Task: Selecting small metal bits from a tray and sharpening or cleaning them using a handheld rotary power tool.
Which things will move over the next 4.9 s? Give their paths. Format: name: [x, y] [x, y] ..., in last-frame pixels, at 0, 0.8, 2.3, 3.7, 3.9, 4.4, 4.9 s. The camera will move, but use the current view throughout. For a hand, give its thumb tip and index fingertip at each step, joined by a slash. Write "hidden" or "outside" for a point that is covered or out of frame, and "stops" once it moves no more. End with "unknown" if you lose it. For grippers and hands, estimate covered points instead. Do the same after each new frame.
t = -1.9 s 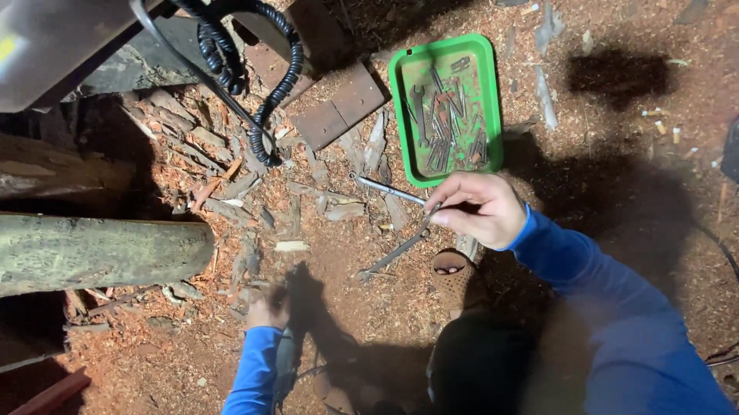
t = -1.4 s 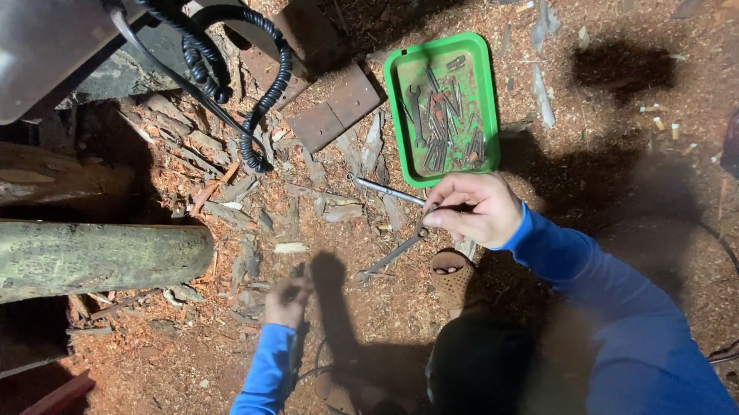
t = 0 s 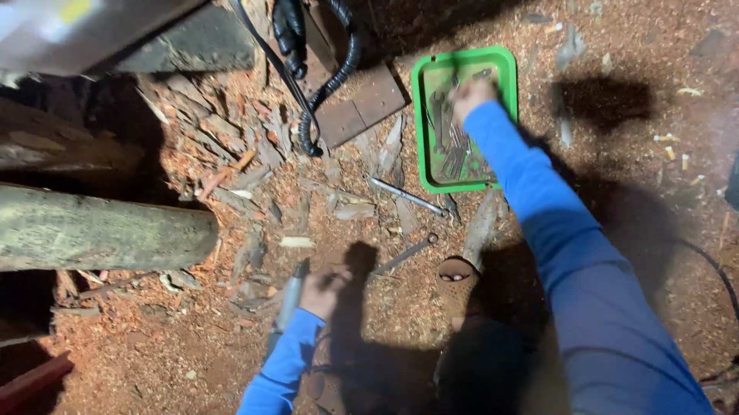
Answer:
grey and teal die grinder: [283, 323] [292, 334] [317, 324] [328, 334] [330, 334] [328, 335] [312, 330]
slender pointed carving bit: hidden hidden [493, 141] [356, 268] [356, 268] [352, 268] hidden
left hand: [345, 270]/[347, 267] [303, 274]/[293, 271] [338, 267]/[334, 260] [354, 278]/[355, 277] [355, 279]/[357, 277] [348, 279]/[351, 276] [320, 268]/[315, 264]
right hand: [456, 88]/[460, 93] [485, 162]/[485, 156] [490, 140]/[485, 139] [359, 254]/[363, 254] [357, 258]/[361, 258] [350, 258]/[354, 261] [458, 115]/[460, 108]

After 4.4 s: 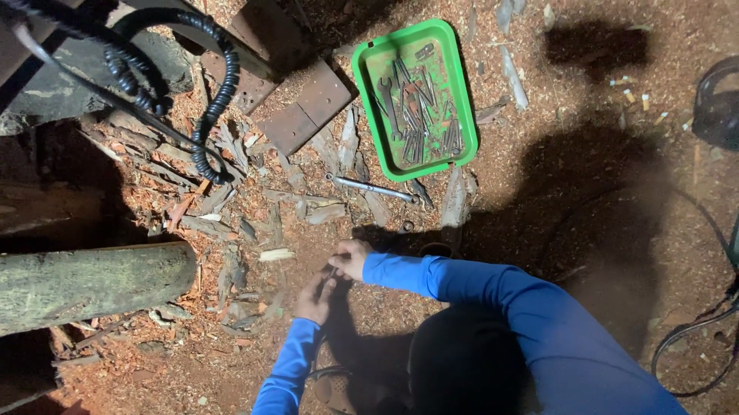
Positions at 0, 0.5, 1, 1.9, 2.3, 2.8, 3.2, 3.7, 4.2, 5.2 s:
grey and teal die grinder: [319, 340] [304, 338] [291, 407] outside outside [267, 408] [279, 411] outside outside [318, 391]
slender pointed carving bit: [334, 270] hidden hidden [231, 392] [206, 388] [176, 382] [200, 373] [212, 385] [209, 384] [342, 315]
thick brownish metal bit: hidden hidden [348, 231] [289, 362] [436, 38] hidden hidden hidden hidden hidden
dark metal burr bit: hidden hidden hidden hidden hidden hidden [404, 116] [389, 249] [437, 55] hidden
left hand: [333, 280]/[335, 277] [303, 276]/[298, 271] [256, 356]/[258, 359] outside/[271, 404] [223, 403]/[246, 411] [191, 398]/[244, 378] [215, 389]/[256, 375] [225, 408]/[256, 404] [222, 412]/[266, 402] [341, 329]/[350, 342]
right hand: [329, 260]/[335, 262] [410, 96]/[413, 89] [349, 235]/[350, 236] [288, 375]/[289, 362] [431, 49]/[423, 34] [389, 75]/[402, 75] [394, 113]/[396, 97] [393, 264]/[400, 259] [432, 56]/[441, 47] [343, 318]/[337, 313]

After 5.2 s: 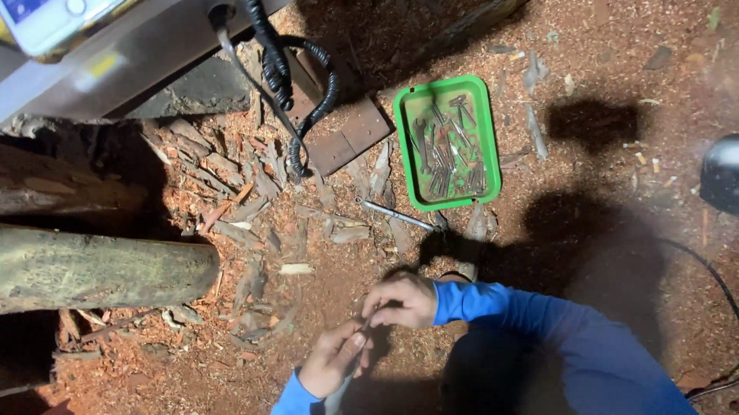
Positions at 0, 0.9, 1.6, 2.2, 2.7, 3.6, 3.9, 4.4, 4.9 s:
grey and teal die grinder: [336, 394] [335, 401] [338, 339] [328, 326] [303, 278] [189, 234] [218, 273] outside outside
slender pointed carving bit: [367, 320] hidden [230, 268] [208, 279] [168, 235] [70, 207] [69, 232] [131, 345] [157, 398]
left hand: [364, 335]/[370, 350] [332, 326]/[341, 337] [247, 310]/[258, 285] [233, 291]/[240, 279] [264, 261]/[260, 249] [157, 218]/[170, 214] [159, 252]/[175, 236] [150, 376]/[187, 351] outside/[222, 401]
right hand: [370, 321]/[365, 316] [359, 327]/[346, 303] [368, 358]/[361, 340] [367, 351]/[336, 318] [322, 325]/[293, 255] [183, 278]/[163, 216] [245, 313]/[215, 237] [205, 329]/[172, 300] outside/[147, 414]

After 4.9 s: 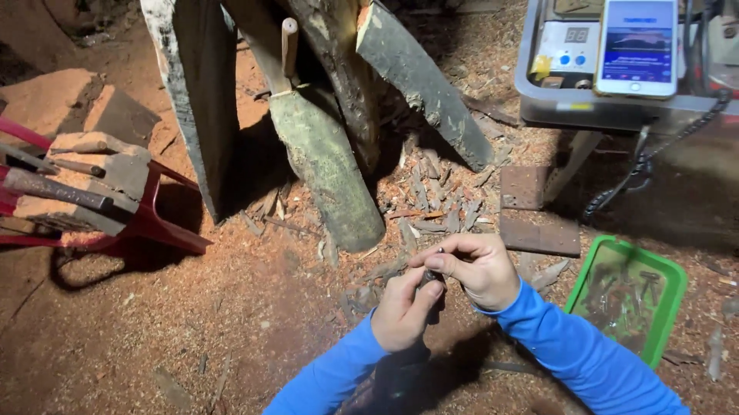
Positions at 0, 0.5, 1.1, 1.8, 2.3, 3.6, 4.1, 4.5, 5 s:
shiny silver ring wrench: [534, 316] [534, 316] [534, 316] [534, 316] [534, 316] [534, 316] [526, 316] [513, 319] [495, 329]
dark combination wrench: [510, 368] [510, 368] [510, 368] [510, 368] [510, 368] [477, 339] [473, 356] [476, 359] [474, 363]
slender pointed carving bit: [439, 254] [451, 260] [452, 267] [473, 290] [454, 311] [459, 316] [446, 316] [453, 318] [454, 319]
left hand: [437, 283]/[441, 293] [448, 295]/[458, 291] [453, 292]/[463, 272] [468, 301]/[458, 302] [451, 316]/[442, 317] [454, 323]/[450, 315] [443, 318]/[443, 311] [447, 322]/[447, 313] [447, 324]/[449, 316]
right hand: [428, 259]/[419, 259] [443, 282]/[433, 277] [449, 266]/[438, 263] [463, 287]/[469, 285] [513, 393]/[510, 372] [486, 366]/[474, 354] [529, 326]/[536, 319] [516, 324]/[512, 320] [498, 336]/[491, 328]

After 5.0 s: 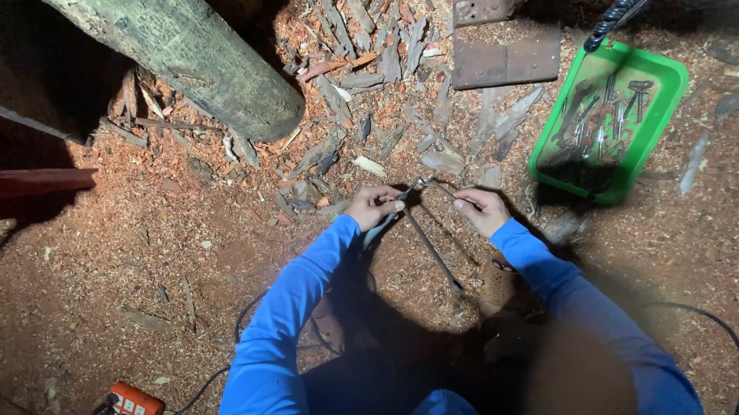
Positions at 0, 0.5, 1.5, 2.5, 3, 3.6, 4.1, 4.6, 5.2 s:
grey and teal die grinder: [367, 242] [367, 243] [378, 241] [384, 235] [387, 234] [362, 248] stops
shiny silver ring wrench: [455, 196] [446, 202] [444, 203] [443, 202] [448, 210] stops
dark combination wrench: [431, 249] [431, 251] [443, 238] [443, 232] [446, 236] [443, 236] [445, 233] [433, 229] [419, 220]
slender pointed carving bit: [412, 186] [417, 188] [426, 192] [428, 191] stops
left hand: [401, 204]/[402, 193] [402, 207]/[405, 197] [417, 213]/[409, 203] [418, 212]/[410, 203] [425, 224]/[409, 204] [444, 237]/[432, 242] [445, 238]/[449, 247] [433, 227]/[437, 233] [423, 214]/[425, 220]
right hand: [459, 200]/[452, 192] [447, 207]/[439, 202] [431, 199]/[430, 180] [423, 190]/[423, 188] [439, 218]/[443, 207] [455, 215]/[453, 211] [456, 217]/[450, 209] stops

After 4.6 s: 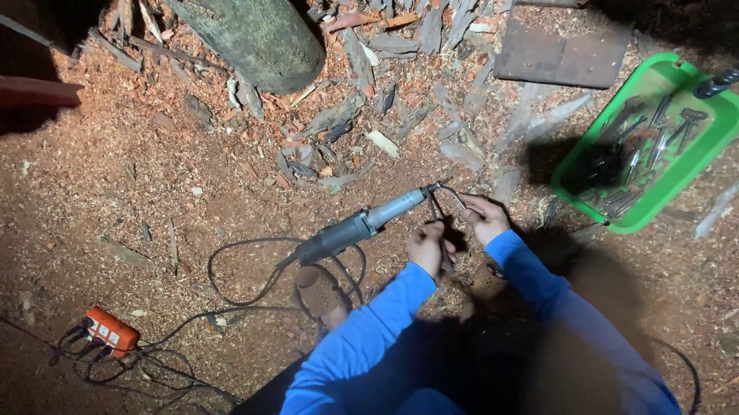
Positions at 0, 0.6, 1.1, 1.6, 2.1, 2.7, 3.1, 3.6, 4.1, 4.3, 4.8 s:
shiny silver ring wrench: [463, 206] [459, 206] [459, 209] [458, 211] [459, 212] [458, 217] [465, 215] [465, 223] [469, 225] stops
dark combination wrench: [440, 231] [428, 221] [402, 214] [397, 212] [440, 232] [441, 229] [447, 231] [447, 233] [446, 238] stops
left hand: [438, 224]/[441, 230] [432, 211]/[432, 216] [409, 206]/[408, 217] [404, 208]/[403, 218] [445, 235]/[445, 235] [443, 232]/[454, 237] [455, 234]/[456, 244] [452, 233]/[453, 246] [451, 246]/[453, 255] [458, 247]/[458, 254] [457, 250]/[446, 254]
right hand: [465, 210]/[459, 197] [463, 213]/[457, 200] [464, 217]/[454, 205] [466, 214]/[454, 199] [461, 212]/[450, 200] [466, 230]/[468, 235] [476, 227]/[470, 236] [471, 239]/[477, 249] [476, 241]/[483, 255] [475, 239]/[480, 256] [480, 244]/[487, 251]

